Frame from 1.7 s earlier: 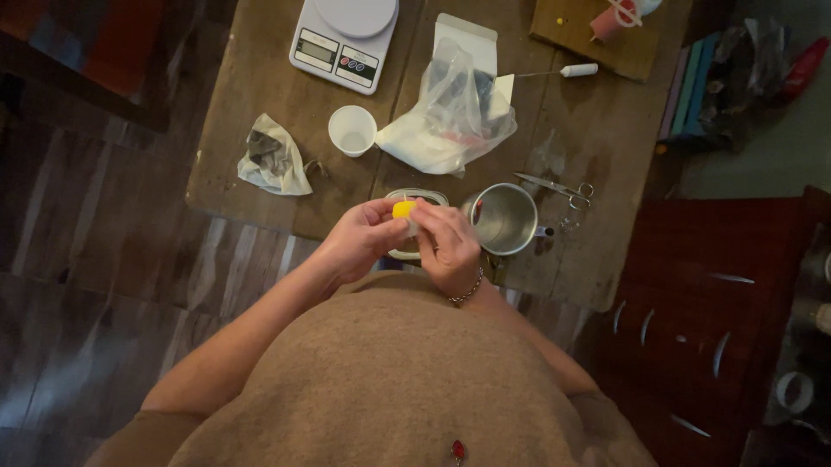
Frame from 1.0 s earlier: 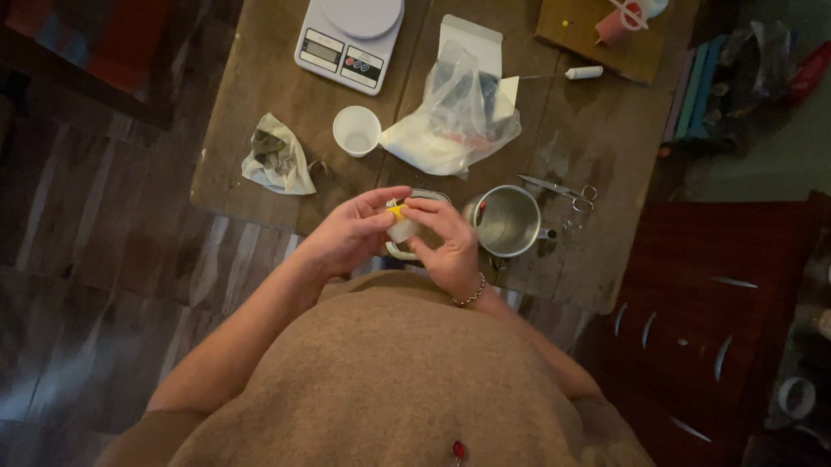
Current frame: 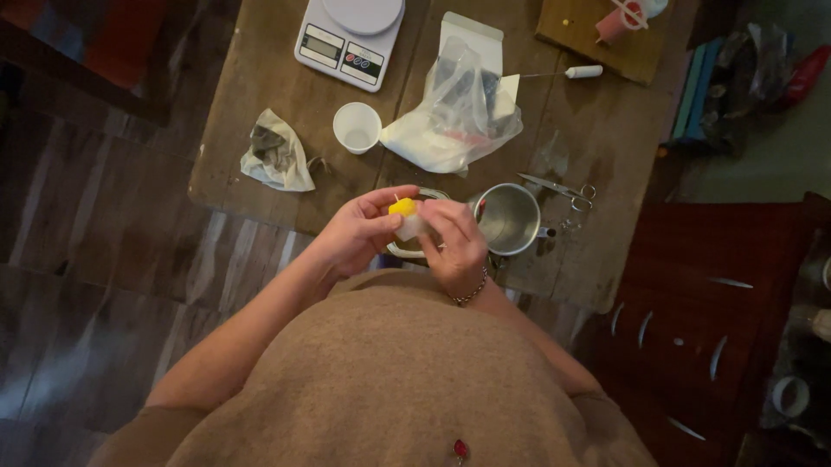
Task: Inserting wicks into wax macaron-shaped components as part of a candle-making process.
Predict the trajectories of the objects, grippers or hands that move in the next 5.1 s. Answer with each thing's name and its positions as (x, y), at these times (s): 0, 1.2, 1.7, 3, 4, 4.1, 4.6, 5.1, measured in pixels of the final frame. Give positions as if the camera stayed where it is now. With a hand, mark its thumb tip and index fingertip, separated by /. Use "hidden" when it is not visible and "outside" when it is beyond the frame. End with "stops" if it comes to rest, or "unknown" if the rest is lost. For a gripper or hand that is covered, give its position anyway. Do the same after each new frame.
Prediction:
left hand: (398, 217)/(416, 191) (401, 204)/(403, 183) (400, 210)/(403, 179) (406, 222)/(414, 192) (406, 223)/(414, 198) (407, 224)/(415, 205) (402, 221)/(415, 205) (403, 217)/(410, 197)
right hand: (417, 228)/(419, 212) (438, 227)/(426, 210) (428, 219)/(424, 196) (432, 224)/(429, 201) (433, 226)/(426, 213) (433, 226)/(425, 216) (437, 221)/(432, 214) (437, 220)/(434, 208)

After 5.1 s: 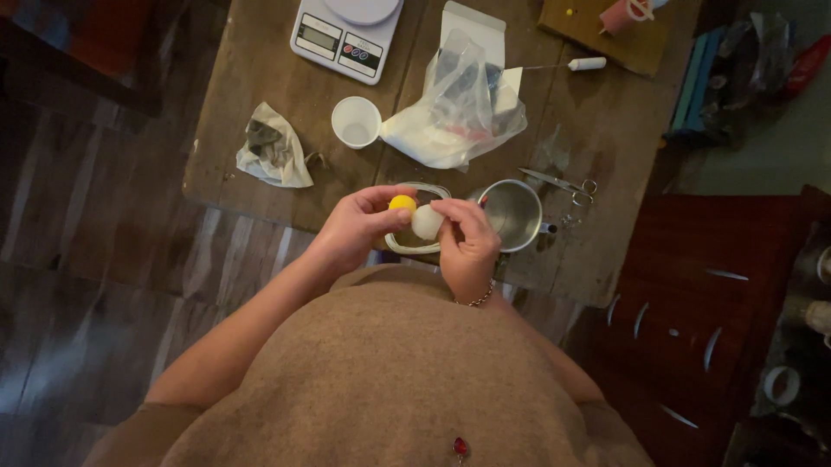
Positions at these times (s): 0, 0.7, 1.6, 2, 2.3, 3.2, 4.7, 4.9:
yellow wax macaron with wick: (403, 204) (402, 211) (395, 206) (392, 207) (393, 204) (382, 203) (411, 231) (413, 236)
small translucent white silicone mold: (427, 222) (423, 222) (428, 217) (436, 214) (442, 211) (442, 196) (467, 196) (467, 196)
left hand: (405, 213)/(413, 193) (400, 202)/(410, 204) (397, 201)/(402, 199) (395, 199)/(398, 196) (398, 201)/(400, 202) (378, 200)/(385, 192) (405, 226)/(414, 227) (407, 227)/(417, 231)
right hand: (440, 216)/(436, 205) (414, 240)/(423, 199) (420, 234)/(418, 207) (425, 229)/(426, 202) (430, 226)/(429, 198) (422, 208)/(434, 192) (430, 217)/(422, 210) (429, 220)/(421, 219)

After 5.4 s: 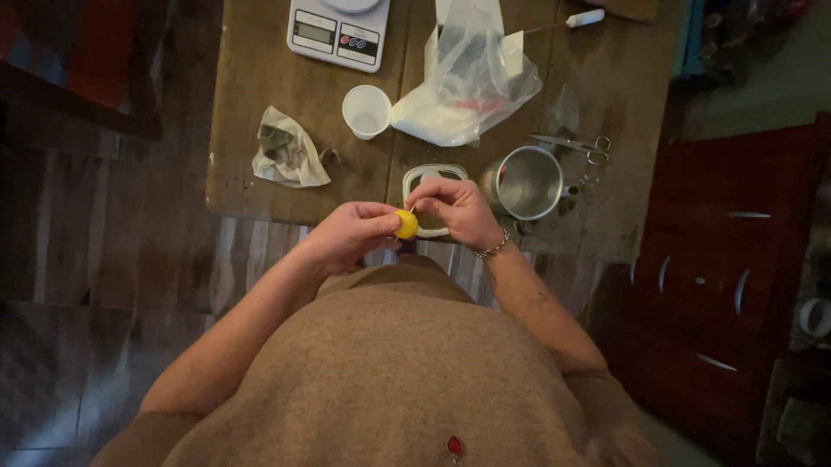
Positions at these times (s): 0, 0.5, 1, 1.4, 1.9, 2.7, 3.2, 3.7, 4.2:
yellow wax macaron with wick: (405, 224) (405, 223) (400, 230) (373, 221) (345, 212) (356, 188) (370, 195) (384, 193) (384, 193)
metal scissors: (576, 145) (576, 145) (576, 145) (576, 145) (545, 162) (598, 201) (464, 251) (440, 251) (436, 245)
left hand: (396, 218)/(409, 219) (397, 219)/(405, 220) (392, 232)/(402, 222) (365, 226)/(375, 209) (341, 217)/(345, 202) (354, 197)/(359, 173) (366, 199)/(371, 177) (369, 191)/(390, 180) (372, 191)/(393, 178)
right hand: (418, 204)/(413, 204) (421, 197)/(413, 203) (417, 205)/(412, 209) (522, 165)/(523, 152) (572, 172)/(575, 159) (584, 215)/(589, 219) (476, 287)/(486, 285) (454, 288)/(477, 281) (456, 282)/(475, 277)

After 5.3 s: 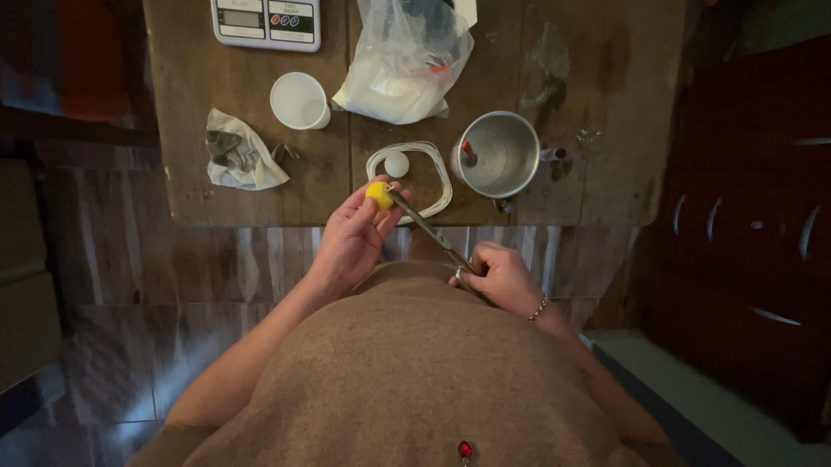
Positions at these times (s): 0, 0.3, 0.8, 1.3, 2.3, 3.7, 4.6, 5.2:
yellow wax macaron with wick: (379, 195) (379, 195) (380, 196) (380, 197) (381, 196) (374, 190) (355, 180) (381, 192)
metal scissors: (440, 240) (440, 242) (438, 243) (434, 245) (433, 246) (447, 230) (445, 220) (437, 231)
left hand: (368, 195)/(386, 179) (369, 195)/(385, 180) (373, 196)/(385, 182) (376, 200)/(384, 184) (381, 203)/(382, 180) (370, 195)/(372, 175) (352, 185)/(352, 164) (385, 194)/(383, 183)
right hand: (459, 276)/(484, 274) (456, 278)/(483, 278) (453, 282)/(471, 282) (453, 281)/(470, 286) (451, 280)/(457, 289) (460, 272)/(465, 280) (460, 262)/(462, 265) (446, 267)/(452, 268)

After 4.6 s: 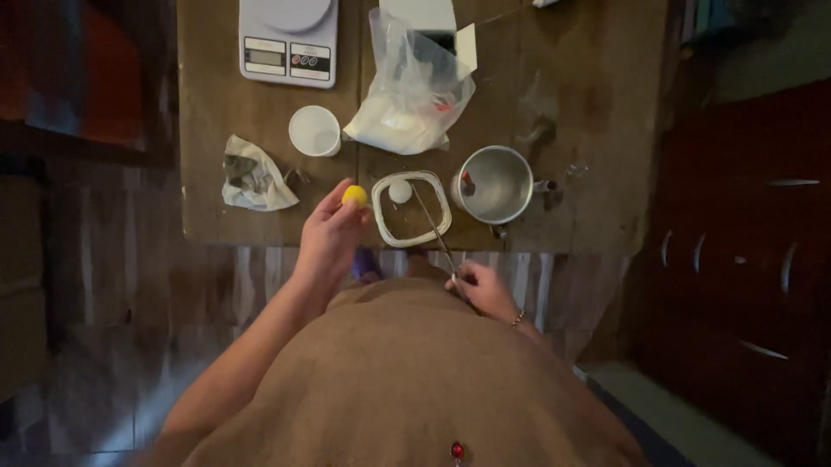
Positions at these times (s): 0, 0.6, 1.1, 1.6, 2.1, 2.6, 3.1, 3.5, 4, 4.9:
yellow wax macaron with wick: (353, 196) (379, 208) (382, 211) stops
metal scissors: (439, 237) (431, 248) (431, 247) (431, 247) (431, 248) (431, 248) (430, 247) (429, 247) (429, 249) (451, 214)
left hand: (351, 200)/(352, 181) (383, 210)/(381, 199) (388, 212)/(385, 202) (390, 215)/(385, 202) (390, 215)/(388, 203) (389, 216)/(387, 203) (388, 216)/(385, 202) (388, 216)/(386, 204) (391, 216)/(391, 205) (374, 218)/(382, 206)
right hand: (453, 280)/(455, 282) (439, 283)/(445, 285) (439, 281)/(445, 286) (441, 280)/(445, 285) (439, 279)/(444, 286) (438, 281)/(442, 286) (437, 280)/(442, 284) (438, 280)/(446, 286) (437, 278)/(441, 287) (452, 240)/(466, 245)

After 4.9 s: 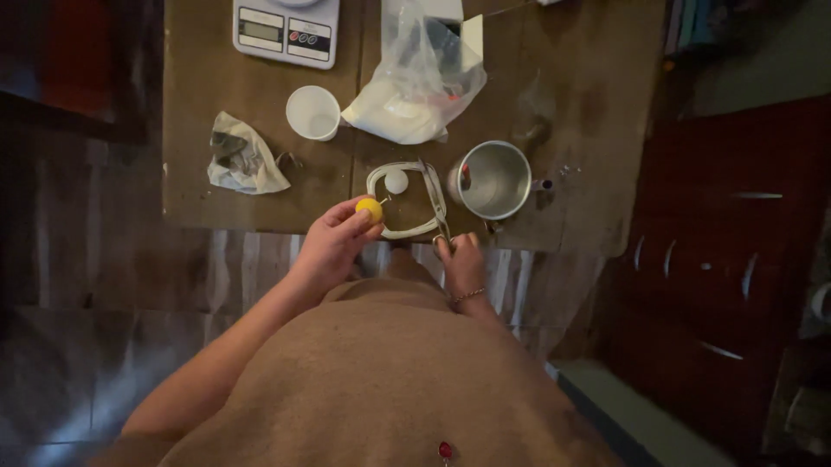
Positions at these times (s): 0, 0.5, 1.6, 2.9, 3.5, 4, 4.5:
yellow wax macaron with wick: (369, 210) (370, 218) (374, 233) (354, 237) (339, 238) (330, 224) (328, 217)
metal scissors: (439, 214) (439, 197) (412, 190) stops
left hand: (362, 212)/(371, 201) (362, 218)/(374, 211) (367, 236)/(378, 220) (341, 236)/(362, 226) (321, 238)/(345, 225) (312, 222)/(340, 208) (283, 207)/(315, 202)
right hand: (439, 240)/(452, 247) (438, 227)/(454, 232) (396, 229)/(394, 223) (377, 236)/(369, 220) (356, 227)/(351, 223) (344, 256)/(336, 188) (331, 236)/(323, 195)

